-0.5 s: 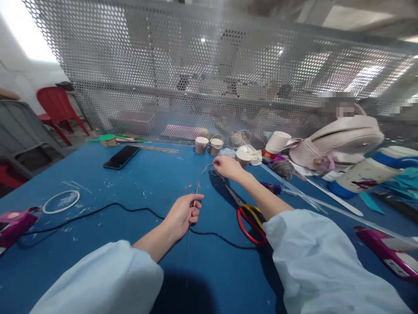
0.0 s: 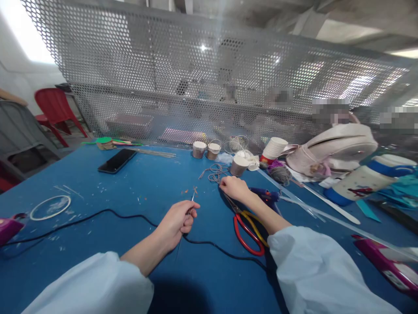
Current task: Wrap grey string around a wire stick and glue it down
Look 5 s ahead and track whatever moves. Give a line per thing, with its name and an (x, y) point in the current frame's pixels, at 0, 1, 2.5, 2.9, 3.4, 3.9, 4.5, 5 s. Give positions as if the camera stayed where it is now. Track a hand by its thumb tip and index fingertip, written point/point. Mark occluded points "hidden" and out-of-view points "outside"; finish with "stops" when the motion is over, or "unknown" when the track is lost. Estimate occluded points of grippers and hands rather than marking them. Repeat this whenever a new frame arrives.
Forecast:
thin wire stick: (185, 222) (182, 218) (173, 203) (162, 201) (187, 223) (170, 211) (194, 236) (190, 235)
length of grey string: (212, 175) (208, 171) (196, 209) (202, 211) (216, 233) (226, 219) (225, 250) (230, 233)
left hand: (196, 203)/(199, 206) (196, 201)/(193, 206) (192, 191)/(189, 182) (183, 188)/(180, 190) (208, 216)/(205, 222) (191, 209)/(187, 214) (217, 230)/(213, 236) (211, 227)/(206, 232)
right hand: (222, 187)/(223, 182) (211, 167)/(212, 162) (192, 184)/(186, 187) (242, 219)/(235, 218) (230, 230)/(223, 220) (246, 222)/(251, 234) (215, 237)/(209, 233) (227, 226)/(224, 229)

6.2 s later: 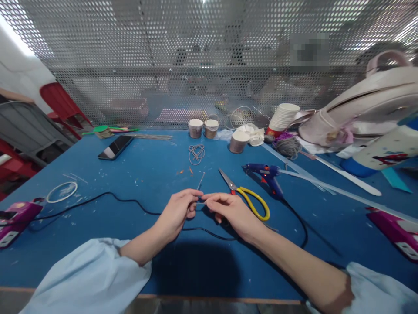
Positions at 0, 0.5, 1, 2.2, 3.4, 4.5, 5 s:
thin wire stick: (190, 208) (205, 216) (207, 217) (208, 222) (209, 223) (209, 225) (208, 226)
length of grey string: (219, 214) (233, 214) (237, 215) (238, 216) stops
left hand: (200, 196)/(203, 195) (199, 177)/(201, 176) (201, 169)/(202, 172) (206, 167)/(207, 169) (206, 167)/(207, 171) (86, 163)/(85, 164) (83, 158)/(81, 159)

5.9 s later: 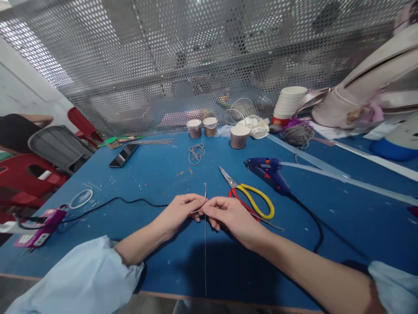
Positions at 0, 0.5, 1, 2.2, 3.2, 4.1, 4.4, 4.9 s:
thin wire stick: (205, 231) (197, 221) (190, 218) (191, 219) (186, 216) (192, 213) stops
length of grey string: (232, 215) (227, 214) (228, 210) (230, 211) (221, 215) (213, 220) stops
blue hot glue gun: (268, 170) (268, 170) (268, 170) (268, 170) (270, 170) (239, 205) (237, 204) (240, 206)
left hand: (206, 198)/(208, 204) (198, 195)/(196, 199) (200, 197)/(200, 196) (204, 194)/(207, 198) (200, 192)/(200, 195) (205, 193)/(204, 198) (205, 196)/(207, 201) (204, 198)/(207, 204)
right hand: (203, 207)/(205, 215) (204, 200)/(205, 205) (208, 196)/(213, 203) (206, 195)/(209, 204) (275, 181)/(281, 180) (228, 211)/(229, 211) (227, 210)/(231, 213) (229, 211)/(232, 214)

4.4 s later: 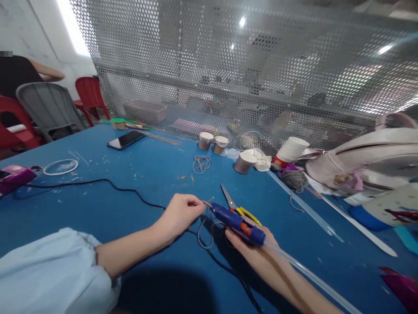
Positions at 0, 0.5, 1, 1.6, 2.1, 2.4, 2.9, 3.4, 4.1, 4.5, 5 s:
blue hot glue gun: (238, 224) (241, 227) (240, 224) (242, 227) (242, 227) (243, 226) (243, 226) (245, 228) (244, 227) (248, 226) (244, 225)

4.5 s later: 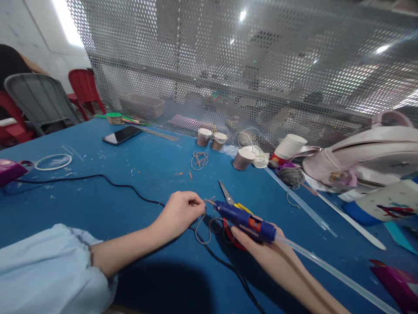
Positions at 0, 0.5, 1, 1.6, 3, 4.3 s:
thin wire stick: (187, 219) (187, 219) (187, 219) (187, 219) (193, 217) (199, 219)
length of grey string: (208, 231) (208, 232) (207, 231) (208, 232) (223, 234) (219, 228)
blue hot glue gun: (246, 222) (242, 221) (247, 222) (243, 221) (258, 190) (269, 193)
left hand: (203, 206)/(203, 213) (203, 206)/(204, 213) (204, 206)/(205, 212) (204, 206)/(205, 213) (214, 202)/(209, 207) (216, 208)/(216, 213)
right hand: (231, 225)/(230, 226) (229, 225)/(229, 228) (231, 225)/(230, 226) (230, 225)/(229, 225) (252, 192)/(251, 190) (218, 204)/(219, 211)

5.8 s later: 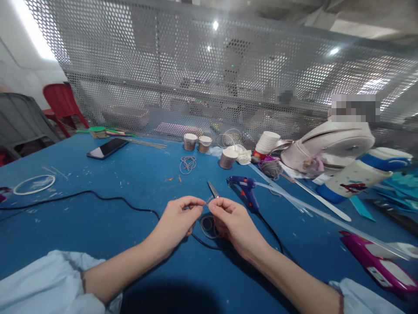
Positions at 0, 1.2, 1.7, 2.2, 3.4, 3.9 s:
thin wire stick: (190, 218) (191, 218) (195, 220) (192, 214) (192, 214) (181, 208)
length of grey string: (209, 226) (216, 222) (221, 225) (216, 218) (216, 229) (208, 237)
left hand: (206, 206)/(206, 205) (202, 211)/(208, 210) (203, 216)/(212, 218) (202, 204)/(204, 203) (194, 195)/(191, 197) (186, 191)/(182, 192)
right hand: (208, 203)/(210, 209) (210, 203)/(207, 207) (212, 203)/(212, 212) (216, 213)/(208, 213) (200, 261)/(191, 259) (228, 221)/(220, 222)

